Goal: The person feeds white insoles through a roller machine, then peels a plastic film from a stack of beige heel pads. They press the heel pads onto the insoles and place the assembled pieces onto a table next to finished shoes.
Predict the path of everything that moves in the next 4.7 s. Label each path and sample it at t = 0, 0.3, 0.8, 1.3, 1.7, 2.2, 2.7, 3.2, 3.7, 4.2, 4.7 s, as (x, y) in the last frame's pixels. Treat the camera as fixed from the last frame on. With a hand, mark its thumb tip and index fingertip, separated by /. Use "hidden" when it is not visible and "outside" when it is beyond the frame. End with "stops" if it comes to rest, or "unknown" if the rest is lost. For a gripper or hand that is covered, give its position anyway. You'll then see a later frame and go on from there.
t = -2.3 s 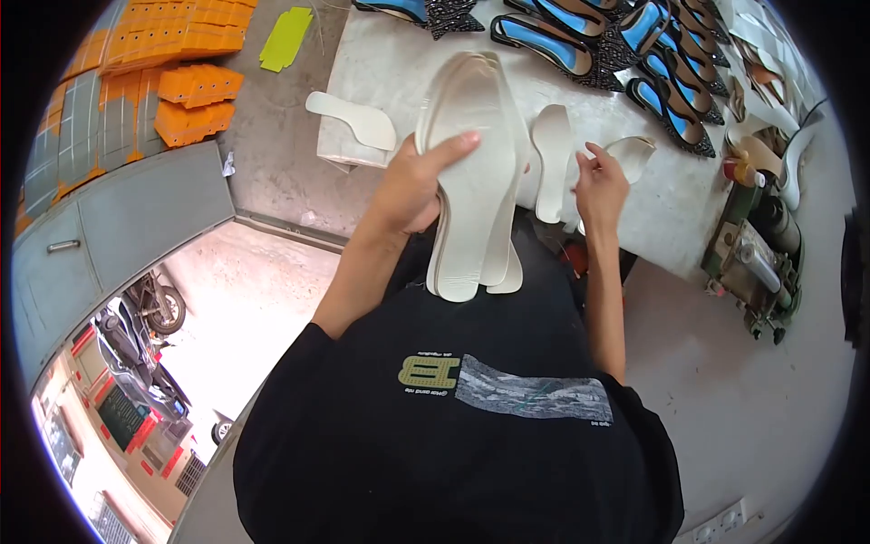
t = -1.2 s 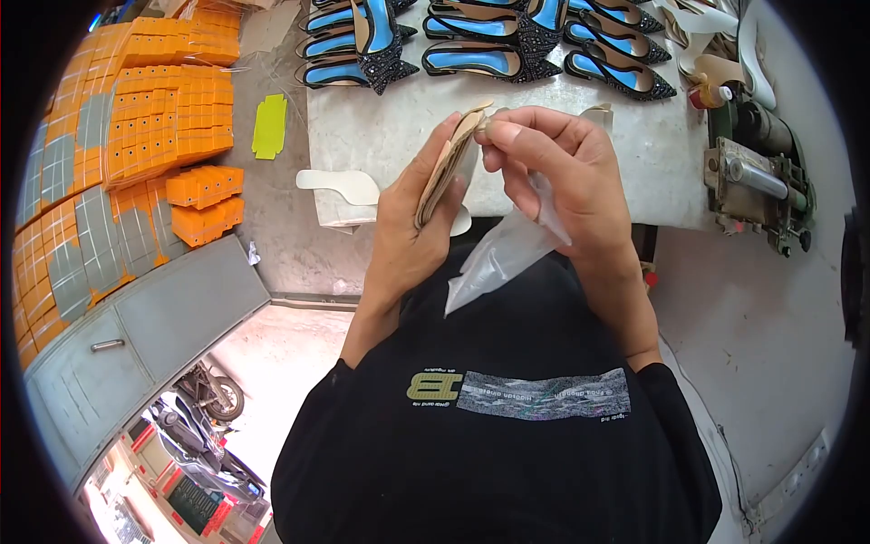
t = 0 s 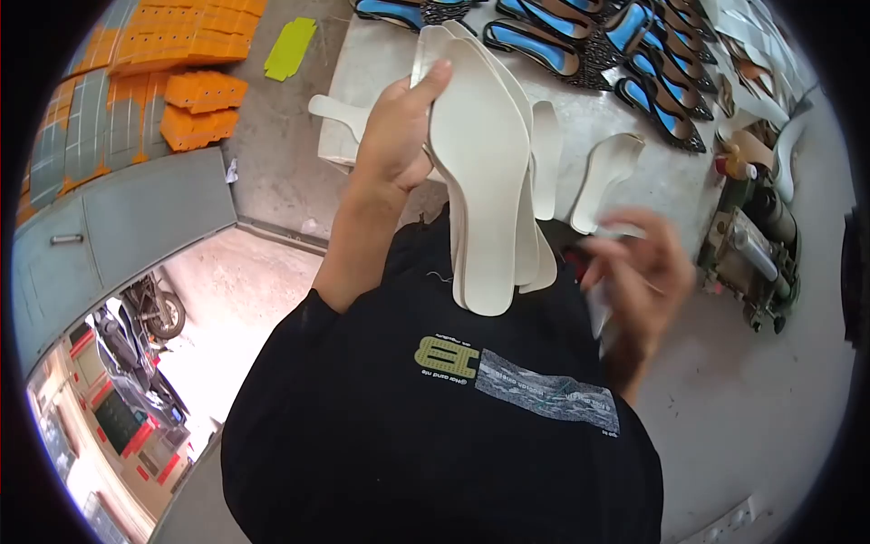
stack of white and beige insoles: (487, 170) (460, 146) (428, 157) (422, 157) (424, 149) (426, 147) (443, 140) (504, 128) (528, 131) (517, 171) (491, 148)
clear plastic film: (598, 306) (536, 268) (509, 257) (581, 199) (565, 197) (564, 203) (561, 235) (527, 246) (563, 262) (572, 272) (640, 272)
bunch of white insoles: hidden (509, 184) (515, 195) (560, 165) (550, 158) (553, 162) (546, 196) hidden hidden hidden hidden
left hand: (438, 68)/(457, 76) (455, 117)/(480, 115) (423, 140)/(434, 118) (383, 124)/(394, 110) (391, 117)/(402, 106) (401, 115)/(408, 103) (425, 112)/(435, 99) (501, 143)/(534, 76) (514, 156)/(557, 95) (472, 86)/(490, 91) (448, 77)/(461, 79)
right hand: (599, 234)/(608, 233) (520, 183)/(526, 166) (531, 170)/(509, 164) (581, 143)/(571, 146) (554, 135)/(549, 140) (554, 135)/(546, 135) (566, 164)/(571, 155) (532, 141)/(531, 117) (559, 147)/(552, 133) (550, 166)/(550, 151) (553, 187)/(573, 178)

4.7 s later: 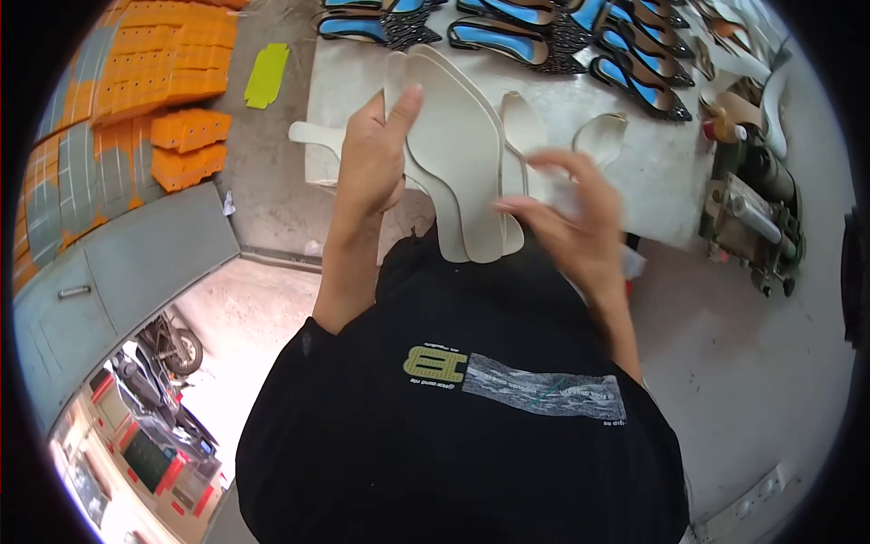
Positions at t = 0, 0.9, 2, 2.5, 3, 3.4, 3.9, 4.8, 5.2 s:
stack of white and beige insoles: (459, 156) (444, 160) (428, 128) (527, 183) (589, 211) (631, 172) (538, 173) (421, 142) (465, 160)
clear plastic film: (629, 261) (496, 235) (572, 263) (551, 262) hidden hidden hidden hidden hidden
left hand: (404, 93)/(420, 92) (450, 141)/(449, 86) (352, 82)/(365, 81) (491, 94)/(489, 103) (557, 125)/(551, 135) (596, 136)/(609, 111) (527, 134)/(533, 100) (369, 89)/(376, 105) (441, 99)/(460, 126)
right hand: (527, 187)/(547, 173) (484, 159)/(469, 130) (580, 257)/(584, 275) (571, 249)/(571, 256) (601, 249)/(601, 241) (578, 176)/(616, 147) (529, 148)/(526, 109) (535, 107)/(546, 88) (493, 141)/(487, 119)

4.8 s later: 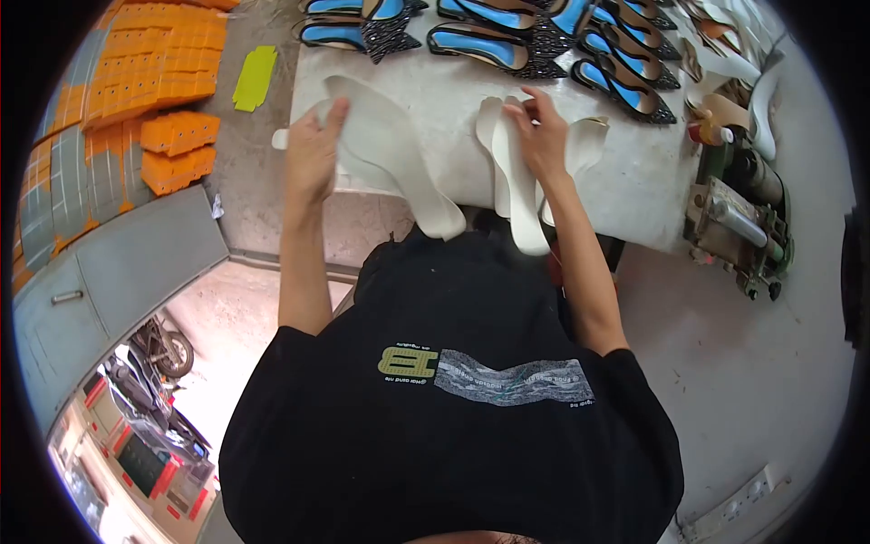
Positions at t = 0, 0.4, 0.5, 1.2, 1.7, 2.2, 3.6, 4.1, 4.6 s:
stack of white and beige insoles: (391, 156) (430, 176) (421, 162) (429, 159) (399, 124) (414, 127) (444, 121) (528, 167) (568, 188)
small pile of white insoles: (495, 152) (495, 152) (495, 152) (495, 152) (495, 152) (516, 160) (493, 135) stops
left hand: (343, 104)/(351, 118) (411, 113)/(432, 138) (388, 100)/(415, 122) (424, 100)/(417, 88) (441, 113)/(411, 99) (516, 138)/(504, 116) (439, 122)/(406, 90) (522, 153)/(510, 116) (559, 168)/(548, 135)
right hand: (511, 114)/(523, 95) (463, 153)/(456, 132) (498, 163)/(492, 144) (613, 169)/(599, 161) (619, 192)/(610, 184) (619, 195)/(608, 182) (575, 179)/(593, 161) (520, 191)/(532, 166) (560, 218)/(559, 187)

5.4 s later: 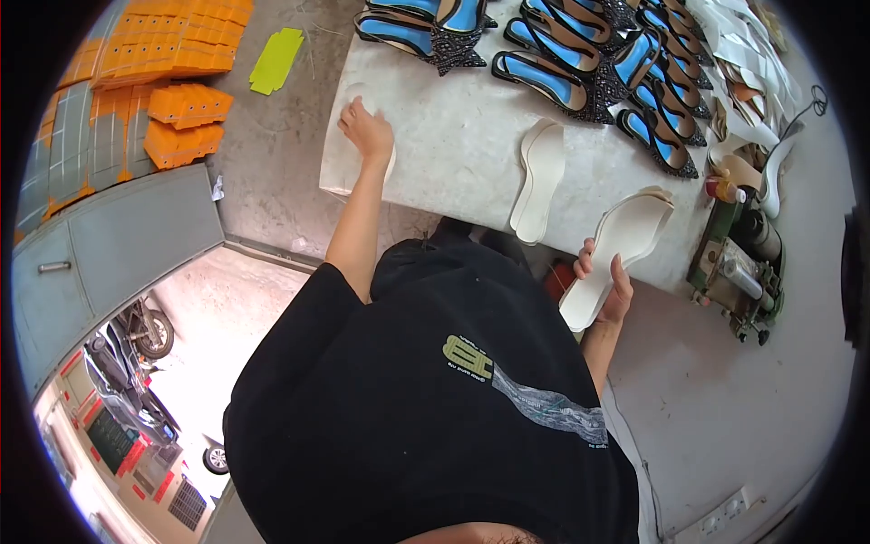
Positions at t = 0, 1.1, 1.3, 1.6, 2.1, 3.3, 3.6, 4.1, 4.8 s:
stack of white and beige insoles: (618, 252) (682, 294) (702, 299) (705, 304) (730, 324) (714, 370) (721, 359) (716, 320) (704, 367)
small pile of white insoles: (538, 177) (538, 177) (559, 181) (554, 178) (742, 308) hidden hidden hidden hidden
white insole with beige back: hidden hidden hidden hidden hidden (731, 346) (736, 336) (718, 279) (757, 185)
left hand: (378, 113)/(359, 100) (559, 175)/(533, 130) (568, 176)/(542, 141) (571, 168)/(556, 143) (738, 352)/(745, 323) (753, 349)/(757, 345) (764, 321)/(770, 320) (734, 240)/(731, 232) (748, 202)/(761, 195)
right hand: (616, 257)/(602, 228) (691, 309)/(675, 289) (717, 309)/(698, 294) (717, 325)/(711, 297) (708, 359)/(726, 334) (695, 401)/(720, 376) (716, 376)/(726, 361) (710, 340)/(715, 328) (703, 382)/(709, 372)

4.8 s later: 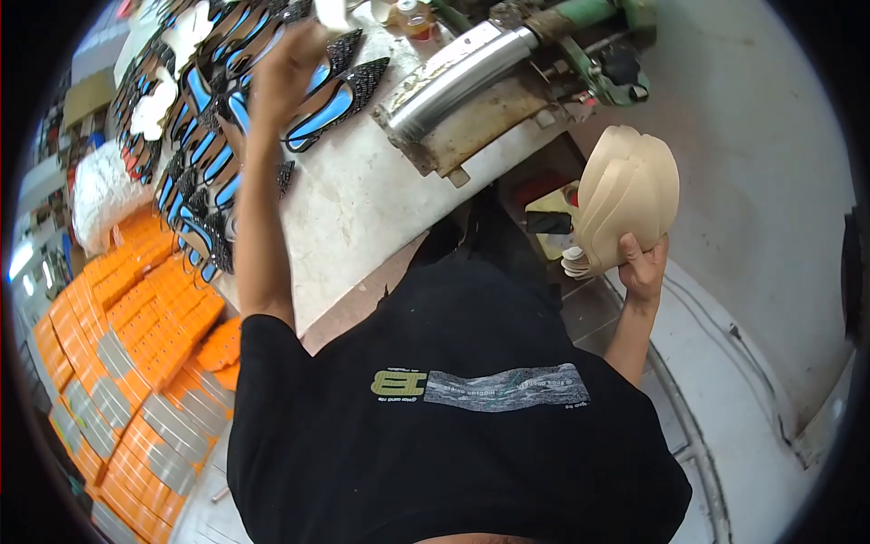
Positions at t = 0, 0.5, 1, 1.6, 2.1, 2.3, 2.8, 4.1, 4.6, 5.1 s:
stack of white and beige insoles: (625, 201) (612, 238) (587, 187) (574, 143) (621, 205) (617, 213) (602, 246) (593, 258) (569, 145) (639, 192)
white insole with beige back: (330, 16) (516, 136) hidden hidden (516, 144) stops
white insole with beige back: hidden hidden (506, 159) (459, 86) (347, 67) (470, 156) (484, 163) stops
white insole with beige back: hidden hidden hidden hidden hidden hidden (544, 220) (523, 157) (490, 108) hidden
left hand: (329, 56)/(320, 29) (526, 169)/(509, 135) (484, 138)/(483, 125) (404, 30)/(414, 33) (350, 107)/(350, 95) (455, 160)/(453, 147) (514, 215)/(519, 210) (438, 96)/(435, 81) (408, 33)/(409, 44) (249, 54)/(240, 36)
right hand: (620, 238)/(628, 207) (605, 277)/(616, 243) (572, 244)/(584, 207) (566, 188)/(568, 166) (624, 234)/(629, 206) (621, 241)/(628, 213) (586, 283)/(600, 243) (576, 240)/(600, 180) (564, 196)/(571, 138) (643, 241)/(668, 191)

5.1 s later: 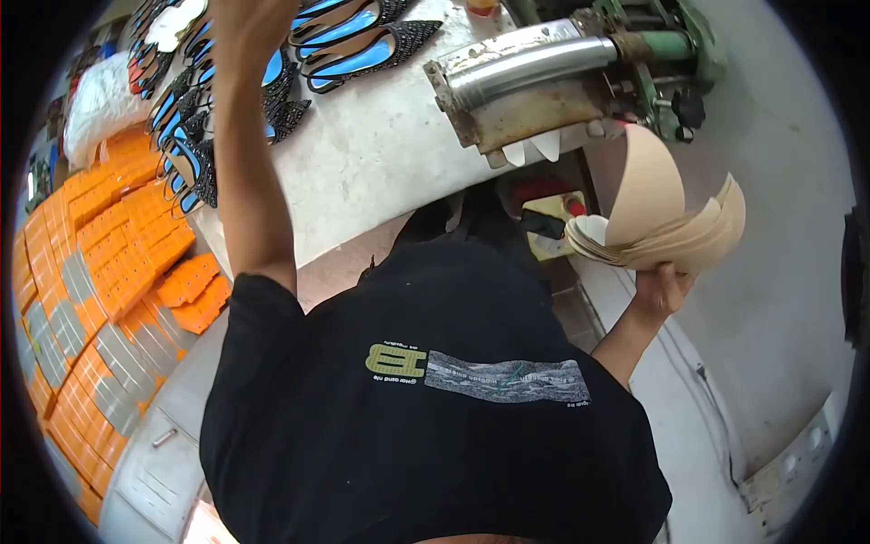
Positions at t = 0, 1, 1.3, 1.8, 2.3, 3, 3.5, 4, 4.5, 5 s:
stack of white and beige insoles: (666, 224) (614, 169) (625, 167) (619, 205) (600, 211) (600, 180) (632, 181) (599, 212) (565, 230) (544, 287)
white insole with beige back: hidden (551, 140) (527, 76) (358, 52) (399, 130) (405, 138) stops
white insole with beige back: hidden hidden hidden hidden hidden (556, 135) (484, 13) (347, 153) (344, 161) (334, 195)
left hand: outside (409, 98)/(412, 100) (503, 22)/(504, 22) (346, 92)/(348, 85) (431, 195)/(432, 181) outside/(463, 3) outside (367, 182)/(372, 179) (390, 208)/(397, 198) (517, 255)/(545, 245)
right hand: (659, 270)/(692, 231) (597, 190)/(605, 165) (603, 198)/(613, 178) (620, 240)/(640, 202) (593, 267)/(618, 219) (594, 195)/(602, 167) (622, 213)/(639, 183) (604, 241)/(625, 198) (562, 276)/(583, 222) (545, 326)/(556, 266)

